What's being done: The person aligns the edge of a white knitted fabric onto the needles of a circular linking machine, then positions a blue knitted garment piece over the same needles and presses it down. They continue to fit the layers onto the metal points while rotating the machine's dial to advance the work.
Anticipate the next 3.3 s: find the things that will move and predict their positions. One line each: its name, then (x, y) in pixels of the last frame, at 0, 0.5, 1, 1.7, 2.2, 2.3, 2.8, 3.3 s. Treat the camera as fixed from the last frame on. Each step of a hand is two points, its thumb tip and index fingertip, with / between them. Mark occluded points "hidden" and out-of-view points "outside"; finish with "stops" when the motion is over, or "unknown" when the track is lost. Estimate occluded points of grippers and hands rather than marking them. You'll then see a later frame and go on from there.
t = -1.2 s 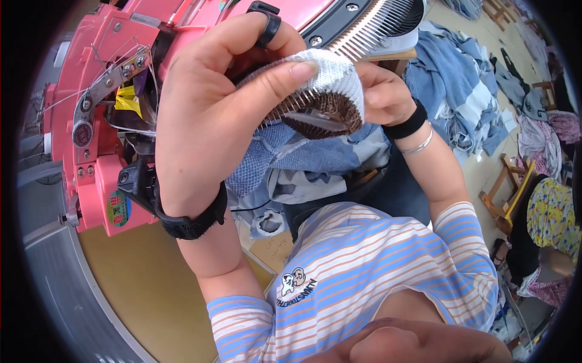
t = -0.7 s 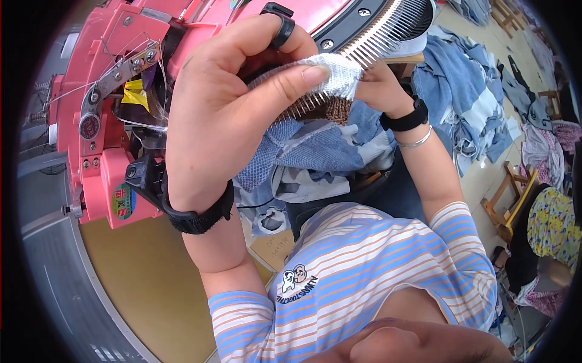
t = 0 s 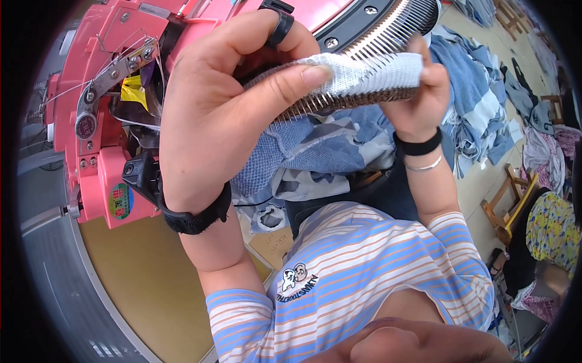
white and brown knitted fabric: (356, 78) (363, 85) (364, 96) (357, 77) (372, 78) (373, 80) (372, 87) (374, 82)
left hand: (327, 74)/(318, 57) (332, 77)/(323, 64) (339, 90)/(326, 78) (321, 68)/(313, 56) (344, 83)/(344, 61) (348, 79)/(344, 60) (349, 80)/(344, 65) (364, 76)/(364, 62)
right hand: (423, 76)/(408, 63) (384, 99)/(367, 56) (348, 129)/(361, 102) (369, 107)/(377, 74) (360, 103)/(362, 69) (358, 107)/(359, 71) (350, 127)/(349, 85) (357, 125)/(361, 79)

